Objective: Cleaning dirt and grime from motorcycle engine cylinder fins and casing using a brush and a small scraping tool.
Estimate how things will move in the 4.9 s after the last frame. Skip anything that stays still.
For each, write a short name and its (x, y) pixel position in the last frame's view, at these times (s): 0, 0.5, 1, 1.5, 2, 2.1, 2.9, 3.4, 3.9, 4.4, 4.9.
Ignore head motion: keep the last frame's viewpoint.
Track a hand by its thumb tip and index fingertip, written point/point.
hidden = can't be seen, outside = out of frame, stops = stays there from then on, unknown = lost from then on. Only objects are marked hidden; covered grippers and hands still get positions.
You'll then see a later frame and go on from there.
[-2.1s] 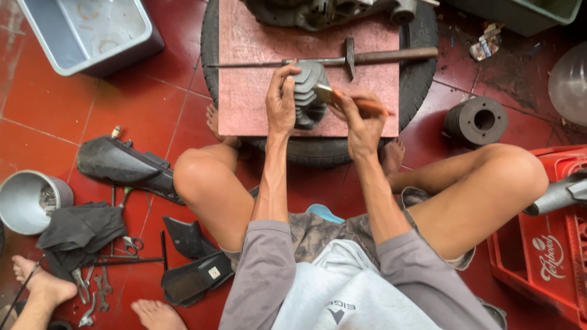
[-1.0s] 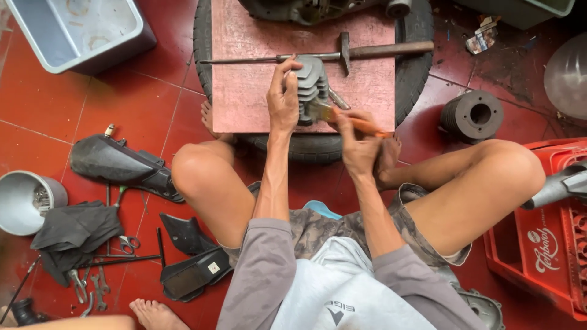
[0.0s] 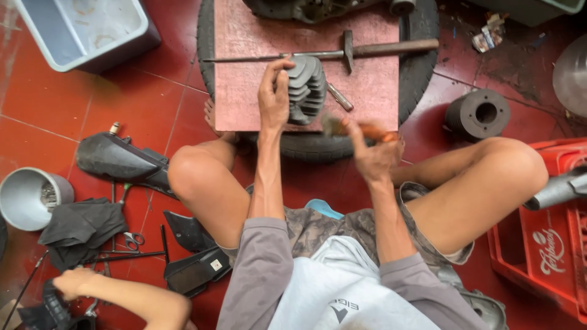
finned metal cylinder head: (304, 89) (299, 93) (299, 96) (299, 94) (301, 93) (300, 94) (303, 98) (304, 96) (305, 94) (317, 95) (309, 90)
orange-handled paintbrush: (361, 131) (351, 96) (361, 83) (361, 83) (362, 88) (360, 89) (366, 92) (370, 95) (356, 108) (359, 64) (380, 54)
left hand: (286, 70)/(295, 65) (292, 72)/(286, 61) (308, 82)/(296, 64) (305, 79)/(294, 63) (301, 77)/(291, 63) (303, 78)/(291, 63) (310, 84)/(300, 67) (307, 83)/(297, 66) (296, 78)/(298, 65) (311, 79)/(320, 67) (301, 74)/(310, 63)
right hand: (349, 123)/(355, 124) (335, 92)/(334, 91) (343, 82)/(346, 80) (345, 76)/(349, 75) (349, 82)/(354, 82) (345, 83)/(348, 83) (353, 86)/(358, 87) (357, 88)/(356, 93) (337, 102)/(341, 111) (346, 62)/(341, 76) (369, 48)/(371, 51)

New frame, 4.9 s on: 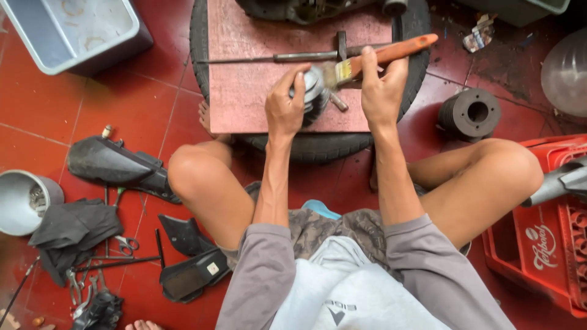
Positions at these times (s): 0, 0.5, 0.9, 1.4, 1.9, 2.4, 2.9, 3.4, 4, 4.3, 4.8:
finned metal cylinder head: (308, 93) (306, 102) (298, 101) (289, 97) (291, 93) (288, 97) (287, 101) (276, 104) (288, 104) (291, 105) (295, 99)
orange-handled paintbrush: (379, 57) (361, 50) (363, 72) (351, 90) (342, 98) (341, 93) (346, 97) (334, 88) (349, 106) (351, 113) (353, 117)
left hand: (300, 76)/(308, 66) (295, 89)/(302, 77) (281, 89)/(289, 77) (291, 85)/(276, 69) (286, 76)/(279, 67) (292, 84)/(276, 73) (286, 90)/(273, 77) (291, 93)/(252, 73) (291, 87)/(271, 77) (290, 86)/(276, 80) (315, 126)/(286, 72)
right hand: (368, 51)/(370, 54) (354, 44)/(360, 47) (354, 69)/(360, 69) (342, 82)/(344, 87) (342, 94)/(340, 97) (336, 85)/(332, 92) (346, 92)/(347, 93) (331, 85)/(333, 87) (340, 101)/(339, 105) (344, 108)/(345, 109) (350, 112)/(349, 111)

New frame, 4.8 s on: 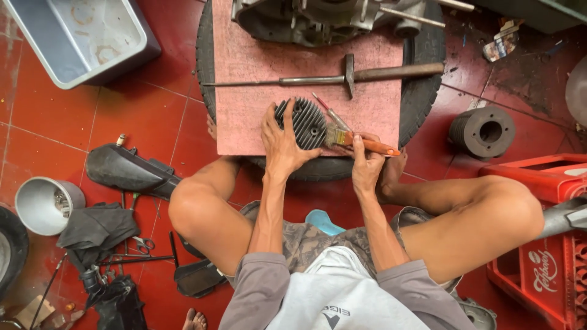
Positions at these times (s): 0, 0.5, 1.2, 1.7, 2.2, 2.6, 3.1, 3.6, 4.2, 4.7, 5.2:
finned metal cylinder head: (301, 124) (302, 126) (303, 122) (300, 119) (301, 121) (302, 124) (308, 119) (298, 111) (279, 98) (295, 107) (319, 108)
orange-handled paintbrush: (361, 142) (348, 123) (357, 115) (356, 120) (345, 130) (371, 98) (363, 104) (343, 105) (380, 92) (405, 120) (382, 98)
left hand: (322, 150)/(292, 98) (315, 156)/(295, 105) (316, 151)/(294, 100) (327, 142)/(289, 97) (306, 130)/(281, 95) (285, 115)/(268, 108) (330, 145)/(309, 98) (313, 110)/(284, 83) (263, 108)/(283, 85) (257, 115)/(283, 91) (275, 121)/(301, 96)
right hand: (358, 137)/(357, 136) (336, 122)/(337, 123) (349, 117)/(352, 118) (346, 121)/(346, 123) (332, 127)/(336, 137) (355, 91)/(352, 95) (351, 102)/(350, 106) (331, 111)/(326, 97) (364, 85)/(357, 90) (384, 108)/(382, 112) (334, 93)/(343, 91)

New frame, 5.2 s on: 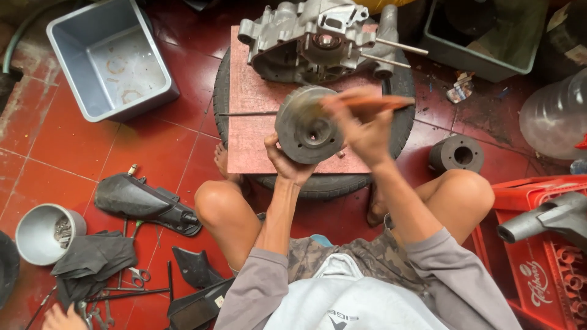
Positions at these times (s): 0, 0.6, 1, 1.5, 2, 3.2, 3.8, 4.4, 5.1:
orange-handled paintbrush: (357, 105) (356, 95) (286, 183) (337, 143) (341, 147) (318, 177) (333, 184) (368, 141) (412, 104)
left hand: (275, 134)/(296, 116) (271, 130)/(291, 113) (276, 138)/(289, 126) (266, 131)/(287, 113) (260, 130)/(284, 113) (273, 131)/(298, 113) (264, 131)/(286, 114) (266, 131)/(292, 111) (270, 133)/(295, 112)
right hand: (322, 102)/(328, 100) (331, 87)/(334, 93) (276, 187)/(272, 178) (327, 133)/(321, 134) (317, 141)/(321, 139) (303, 170)/(301, 166) (341, 215)/(316, 175) (347, 139)/(353, 134) (385, 91)/(392, 94)

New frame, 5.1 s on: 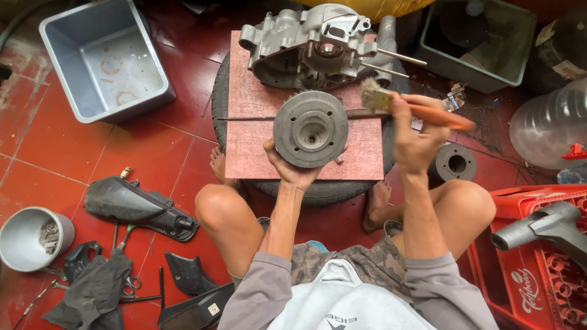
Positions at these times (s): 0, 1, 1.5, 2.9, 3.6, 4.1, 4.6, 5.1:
finned metal cylinder head: (310, 129) (311, 131) (313, 127) (304, 130) (311, 133) (322, 132) (324, 135) (237, 121)
orange-handled paintbrush: (416, 109) (343, 120) (326, 148) (365, 160) (351, 102) (397, 106) (373, 125) (260, 109)
left hand: (273, 134)/(297, 114) (277, 139)/(296, 122) (277, 137)/(299, 119) (268, 136)/(290, 121) (274, 137)/(297, 117) (285, 133)/(309, 115) (294, 138)/(310, 121) (246, 124)/(217, 107)
right hand: (391, 96)/(398, 99) (329, 106)/(324, 106) (314, 139)/(312, 134) (354, 155)/(348, 161) (314, 104)/(317, 105) (380, 107)/(377, 109) (358, 133)/(356, 110) (239, 123)/(247, 101)

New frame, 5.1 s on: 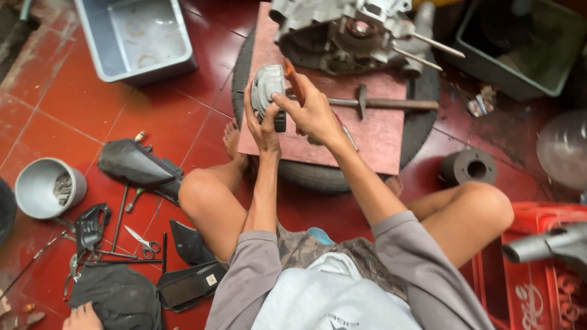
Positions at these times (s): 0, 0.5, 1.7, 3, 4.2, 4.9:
finned metal cylinder head: (270, 96) (260, 80) (274, 81) (274, 81) (274, 81) hidden
orange-handled paintbrush: (295, 85) (300, 100) (307, 101) (435, 301) (401, 246) (383, 304)
left hand: (279, 100)/(252, 80) (282, 96)/(267, 67) (274, 93)/(274, 96) (464, 285)/(464, 282) (430, 242)/(423, 232) (408, 307)/(410, 302)
right hand: (274, 97)/(283, 77) (283, 96)/(286, 95) (298, 93)/(295, 101) (411, 302)/(408, 296) (430, 279)/(445, 284) outside

